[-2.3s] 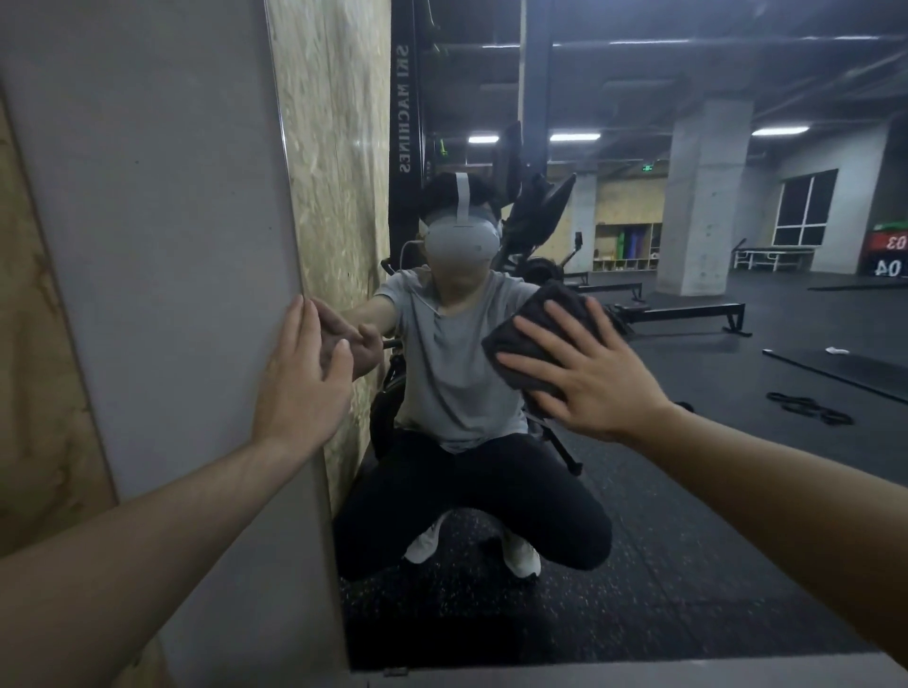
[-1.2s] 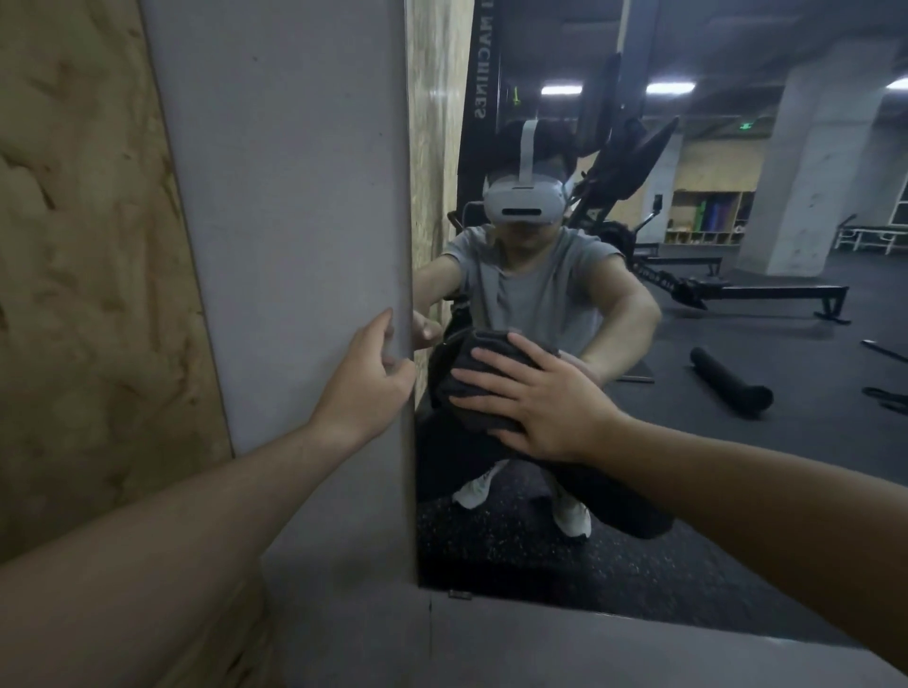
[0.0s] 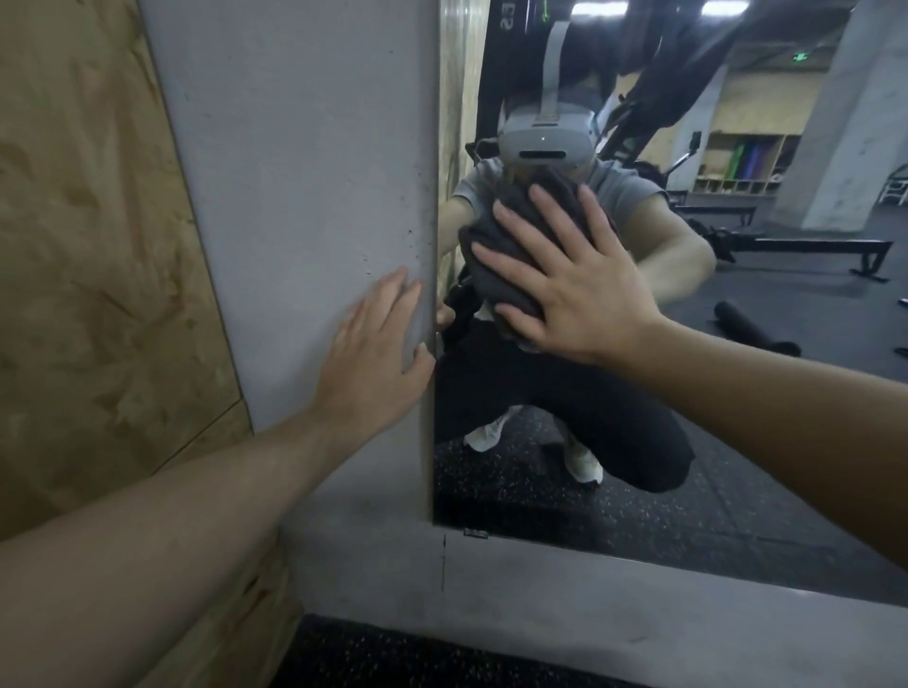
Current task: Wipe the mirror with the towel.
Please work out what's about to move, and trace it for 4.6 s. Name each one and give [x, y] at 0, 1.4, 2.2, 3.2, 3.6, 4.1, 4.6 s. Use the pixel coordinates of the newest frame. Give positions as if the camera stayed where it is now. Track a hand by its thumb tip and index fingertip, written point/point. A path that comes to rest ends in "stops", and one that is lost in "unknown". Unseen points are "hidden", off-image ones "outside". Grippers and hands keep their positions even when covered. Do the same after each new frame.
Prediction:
dark gray towel: [528, 255] [824, 198] [872, 190] [461, 387] [551, 404] [737, 457] [469, 440]
left hand: [419, 342]/[410, 277] [490, 256]/[479, 174] [582, 251]/[577, 167] [410, 390]/[388, 328] [474, 425]/[463, 358] [514, 446]/[502, 381] [437, 458]/[405, 398]
right hand: [503, 297]/[484, 231] [737, 210]/[807, 137] [807, 221]/[845, 138] [449, 434]/[417, 390] [543, 446]/[509, 411] [714, 490]/[676, 453] [459, 486]/[422, 452]

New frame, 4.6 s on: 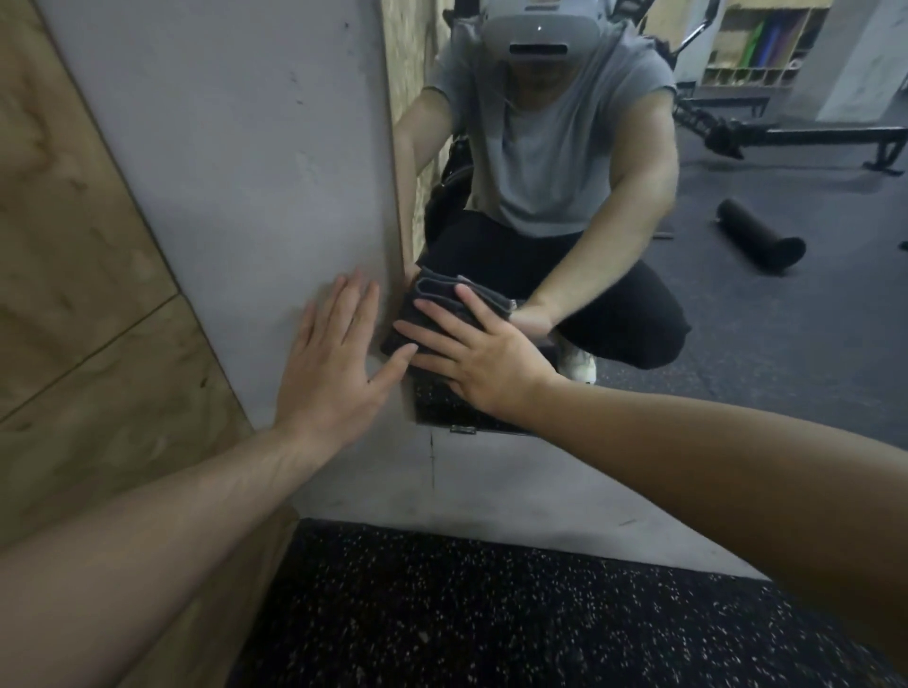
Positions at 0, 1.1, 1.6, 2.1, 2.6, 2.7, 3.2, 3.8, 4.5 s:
dark gray towel: [448, 326] [652, 401] [426, 353] [521, 414] [580, 416] [514, 404] [488, 399] [744, 381] [891, 10]
left hand: [407, 340]/[368, 276] [442, 361]/[421, 306] [365, 376]/[342, 326] [398, 405]/[378, 353] [404, 403]/[384, 350] [397, 405]/[377, 353] [395, 409]/[384, 358] [507, 394]/[500, 345] [512, 204]/[511, 143]
right hand: [439, 377]/[395, 341] [645, 429]/[599, 401] [430, 391]/[387, 360] [534, 447]/[490, 432] [586, 450]/[543, 422] [519, 442]/[478, 418] [497, 430]/[457, 409] [741, 409]/[692, 384] [781, 76]/outside

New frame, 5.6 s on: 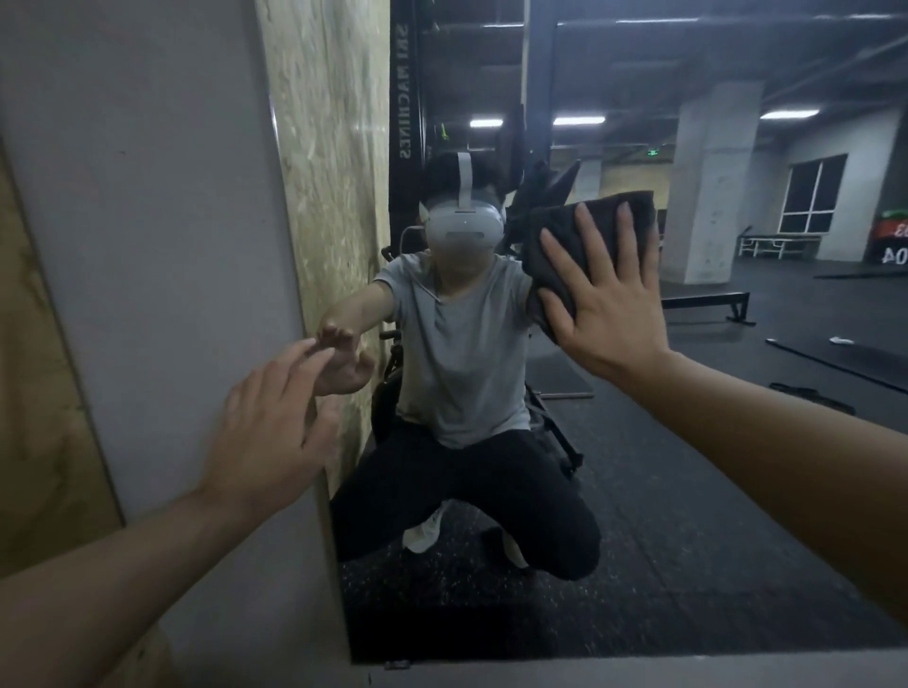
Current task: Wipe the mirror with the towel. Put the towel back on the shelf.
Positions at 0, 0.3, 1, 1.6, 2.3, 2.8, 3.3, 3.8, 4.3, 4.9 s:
dark gray towel: [589, 260] [395, 209] [485, 293] outside hidden hidden hidden hidden hidden hidden
left hand: [330, 399]/[325, 355] [258, 357]/[254, 331] [341, 226]/[342, 257] outside unknown
right hand: [544, 289]/[549, 231] [375, 263]/[350, 205] [475, 307]/[452, 312] outside unknown

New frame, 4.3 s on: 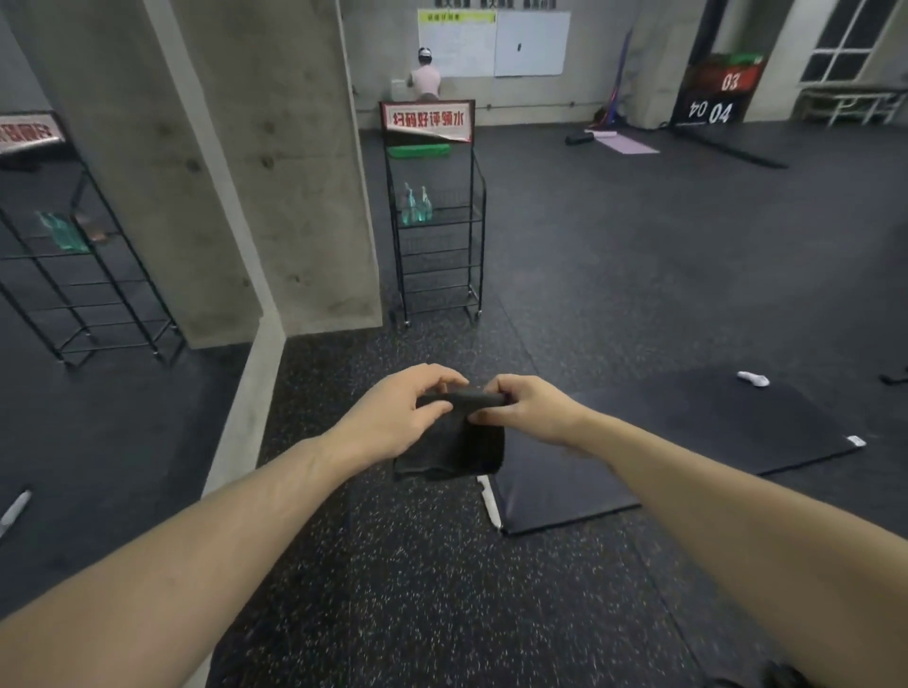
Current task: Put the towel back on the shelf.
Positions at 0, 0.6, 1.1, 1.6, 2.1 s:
dark gray towel: [454, 434] [457, 231] [449, 176] [449, 160] [450, 187]
left hand: [447, 406]/[468, 383] [446, 219]/[445, 225] [439, 164]/[440, 164] [439, 150]/[442, 151] [442, 185]/[442, 179]
right hand: [472, 419]/[482, 414] [468, 219]/[461, 218] [459, 158]/[455, 161] [455, 155]/[455, 155] [454, 183]/[454, 185]

